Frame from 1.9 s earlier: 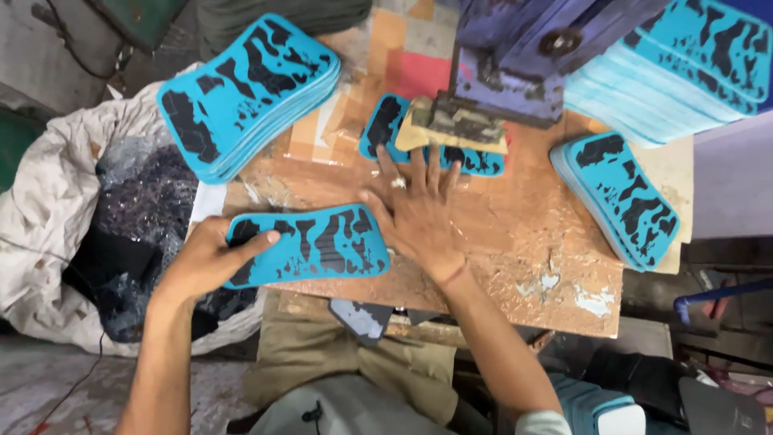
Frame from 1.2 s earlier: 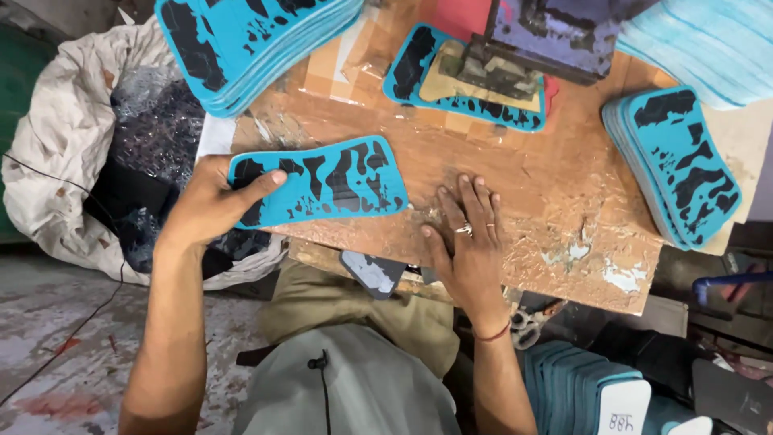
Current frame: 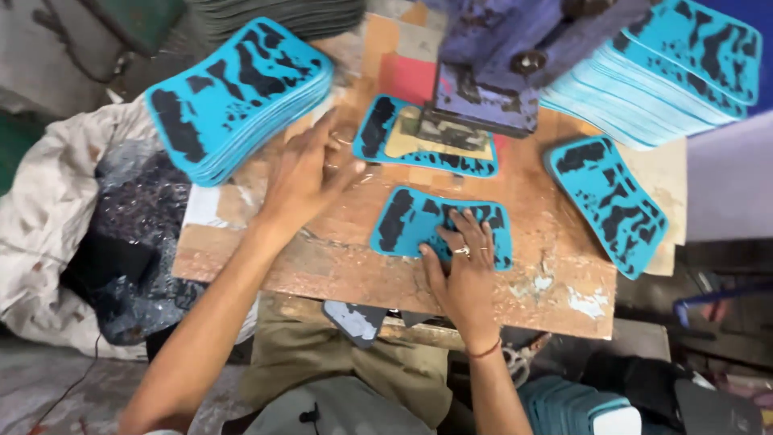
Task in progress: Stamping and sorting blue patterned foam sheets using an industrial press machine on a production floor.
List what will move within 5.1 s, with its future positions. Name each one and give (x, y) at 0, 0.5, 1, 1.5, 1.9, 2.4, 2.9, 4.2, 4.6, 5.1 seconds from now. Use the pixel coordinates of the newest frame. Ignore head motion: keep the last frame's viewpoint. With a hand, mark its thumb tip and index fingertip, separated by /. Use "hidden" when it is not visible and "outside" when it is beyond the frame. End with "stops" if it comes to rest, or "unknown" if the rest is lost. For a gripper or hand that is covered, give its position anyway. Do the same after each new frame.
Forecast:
blue patterned foam sheet: (426, 140) (375, 197) (312, 258) (309, 258) (293, 213) (238, 84) stops
blue patterned foam sheet: (441, 228) (447, 243) (426, 154) (426, 144) (426, 144) (426, 144) (426, 144) (307, 239) (300, 242) (256, 167)
blue patterned foam sheet: (609, 203) (609, 203) (609, 203) (609, 203) (609, 203) (606, 196) (445, 245) (433, 151) (425, 142) (425, 142)
left hand: (356, 166)/(335, 108) (320, 202)/(311, 197) (272, 251)/(271, 246) (277, 251)/(269, 242) (251, 212)/(248, 199) (183, 98)/(136, 55) (333, 202)/(320, 162) (269, 239)/(267, 243) (263, 239)/(263, 235) (219, 174)/(219, 157)
right hand: (426, 251)/(440, 233) (376, 304)/(401, 250) (351, 207)/(372, 158) (394, 269)/(408, 225) (400, 273)/(410, 236) (572, 212)/(612, 175) (425, 261)/(444, 233) (357, 199)/(378, 150) (382, 269)/(400, 220) (431, 263)/(447, 225)

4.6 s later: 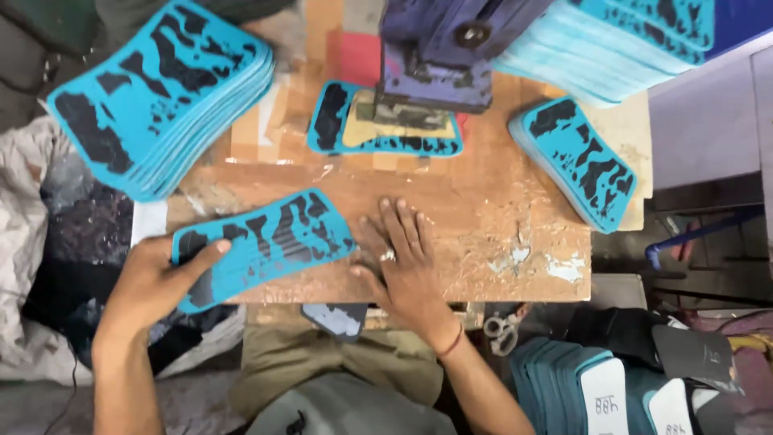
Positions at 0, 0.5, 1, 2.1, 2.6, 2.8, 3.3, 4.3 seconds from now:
blue patterned foam sheet: (263, 248) (202, 174) (171, 92) (167, 96) (167, 96) (167, 96) (167, 96) hidden
blue patterned foam sheet: (384, 123) (384, 123) (384, 123) (387, 139) (259, 251) (261, 243) (246, 240) (130, 79)
blue patterned foam sheet: (580, 161) (580, 161) (551, 166) (384, 226) (382, 139) (380, 139) (368, 131) (368, 131)
blue patterned foam sheet: hidden hidden hidden (554, 178) (554, 178) (554, 178) (554, 178) (526, 177)
left hand: (222, 249)/(222, 245) (160, 187)/(158, 168) (82, 108)/(20, 68) (328, 156)/(318, 156) (214, 256)/(209, 255) (220, 243)/(212, 254) (201, 236)/(201, 253) (83, 100)/(55, 75)
right hand: (352, 265)/(364, 213) (402, 253)/(414, 212) (537, 193)/(564, 166) (351, 272)/(366, 229) (317, 203)/(333, 147) (306, 200)/(323, 147) (348, 263)/(352, 220) (507, 195)/(513, 178)

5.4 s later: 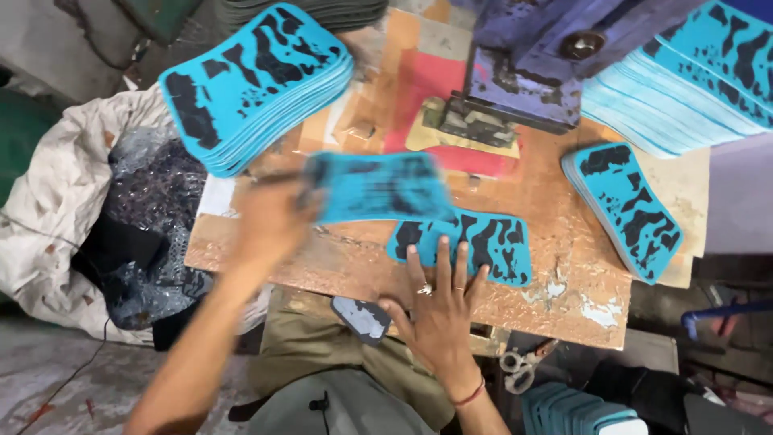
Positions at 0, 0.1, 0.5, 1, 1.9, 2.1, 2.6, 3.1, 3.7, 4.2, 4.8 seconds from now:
blue patterned foam sheet: (377, 187) (297, 215) (315, 235) (313, 244) (255, 70) stops
blue patterned foam sheet: (460, 245) (459, 226) (455, 146) (444, 143) (444, 143) (444, 143) (444, 143) (460, 154) (316, 225) (316, 219) (262, 143)
blue patterned foam sheet: (628, 209) (628, 209) (628, 209) (628, 209) (623, 202) (625, 205) (629, 187) (460, 244) (446, 152) (441, 146) (441, 146)
left hand: (320, 200)/(312, 190) (253, 222)/(241, 214) (283, 225)/(269, 235) (277, 229)/(273, 232) (173, 84)/(128, 46) (274, 164)/(268, 144) (358, 166)/(340, 127) (401, 162)/(391, 159) (285, 218)/(273, 217) (280, 206)/(269, 215) (221, 150)/(221, 144)
right hand: (384, 296)/(413, 245) (384, 285)/(412, 230) (374, 195)/(397, 146) (399, 267)/(416, 222) (583, 218)/(620, 189) (594, 220)/(623, 205) (622, 212)/(623, 207) (399, 285)/(426, 242) (371, 205)/(393, 154) (393, 257)/(408, 212) (569, 223)/(641, 192)

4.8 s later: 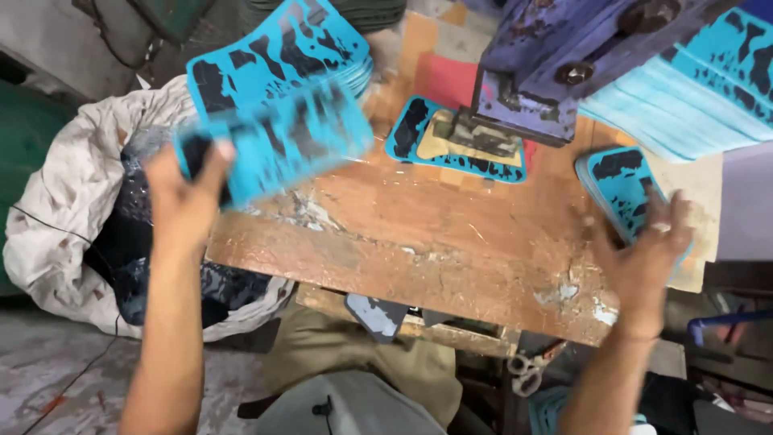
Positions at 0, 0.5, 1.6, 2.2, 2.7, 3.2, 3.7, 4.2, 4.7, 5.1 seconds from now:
blue patterned foam sheet: (274, 140) (277, 78) (277, 78) (277, 78) hidden hidden hidden hidden hidden hidden
blue patterned foam sheet: (457, 145) (457, 145) (296, 242) (326, 270) (278, 68) (293, 86) stops
blue patterned foam sheet: (634, 203) (554, 248) (467, 209) (459, 147) (459, 147) (459, 147) (459, 147) (472, 147) (318, 246) (322, 243)
blue patterned foam sheet: hidden (632, 232) (632, 232) (632, 232) (632, 232) (609, 238) (483, 239) (479, 240) (466, 154) (451, 148)
left hand: (234, 146)/(233, 141) (213, 106)/(169, 72) (251, 238)/(246, 226) (294, 251)/(298, 234) (230, 62)/(195, 12) (301, 142)/(244, 28) (390, 185)/(376, 131) (422, 144)/(402, 147) (279, 249)/(280, 237) (287, 231)/(272, 245)
right hand: (580, 224)/(655, 194) (540, 263)/(556, 240) (394, 277)/(420, 221) (398, 237)/(417, 189) (421, 278)/(435, 237) (581, 248)/(592, 219) (440, 257)/(463, 227) (404, 291)/(434, 244) (396, 213)/(417, 162) (390, 218)/(410, 172)

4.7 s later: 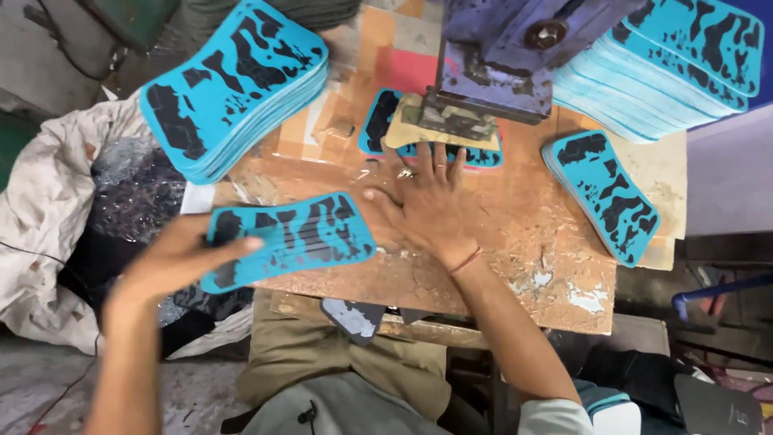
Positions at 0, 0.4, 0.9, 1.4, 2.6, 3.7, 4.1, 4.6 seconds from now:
blue patterned foam sheet: (290, 240) (296, 237) (292, 231) (233, 56) (228, 74) (228, 74) hidden hidden
blue patterned foam sheet: (430, 134) (415, 129) (415, 129) (415, 129) (377, 192) (263, 182) (226, 61) (228, 79)
blue patterned foam sheet: (605, 196) (605, 196) (605, 196) (597, 178) (441, 233) (419, 133) stops
blue patterned foam sheet: hidden hidden hidden hidden (598, 200) (598, 200) (598, 200) (544, 213)
left hand: (249, 246)/(251, 235) (257, 227)/(243, 243) (256, 238)/(249, 239) (191, 62)/(162, 28) (322, 192)/(312, 187) (231, 187)/(230, 172) (186, 60)/(152, 16) (310, 207)/(300, 183)
right hand: (368, 200)/(384, 147) (362, 206)/(378, 157) (391, 261)/(401, 220) (579, 194)/(606, 174) (370, 303)/(395, 249) (388, 258)/(399, 216) (475, 234)/(501, 201) (533, 232)/(547, 213)

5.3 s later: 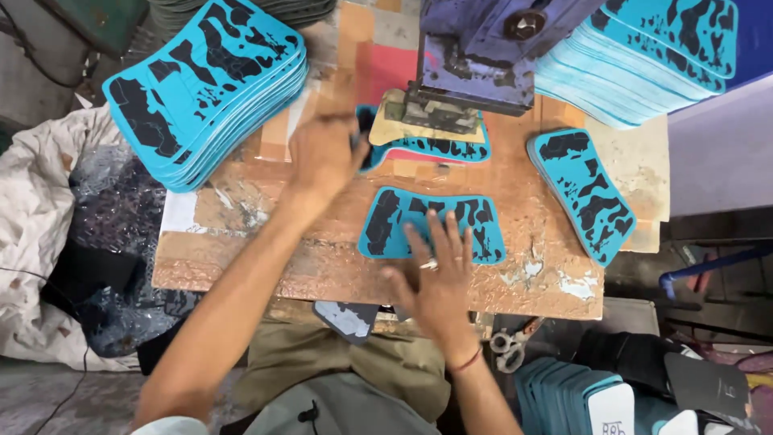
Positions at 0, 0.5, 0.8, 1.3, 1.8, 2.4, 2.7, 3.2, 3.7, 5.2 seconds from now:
blue patterned foam sheet: (423, 137) (272, 258) (274, 260) (279, 240) (206, 58) (216, 74) (216, 74) (216, 74) (216, 74) hidden
blue patterned foam sheet: (432, 226) (404, 138) (403, 144) (414, 129) (414, 129) (414, 129) (414, 129) (324, 197) (288, 240) (234, 62)
blue patterned foam sheet: (585, 193) (585, 193) (585, 193) (585, 193) (589, 181) (573, 199) (445, 221) (446, 225) (409, 136) (412, 126)
blue patterned foam sheet: hidden hidden hidden hidden hidden (587, 202) (587, 202) (587, 202) (587, 202) (579, 187)
left hand: (365, 130)/(347, 133) (229, 255)/(227, 242) (237, 255)/(238, 246) (240, 241)/(238, 227) (148, 79)/(99, 25) (320, 210)/(314, 182) (355, 140)/(334, 118) (277, 212)/(266, 216) (253, 236)/(243, 244) (238, 131)/(178, 29)
right hand: (388, 268)/(408, 230) (339, 200)/(359, 146) (337, 206)/(356, 158) (379, 259)/(389, 217) (525, 204)/(558, 168) (560, 214)/(571, 198) (413, 248)/(429, 223) (375, 293)/(397, 239) (337, 189)/(355, 144) (559, 206)/(568, 190)

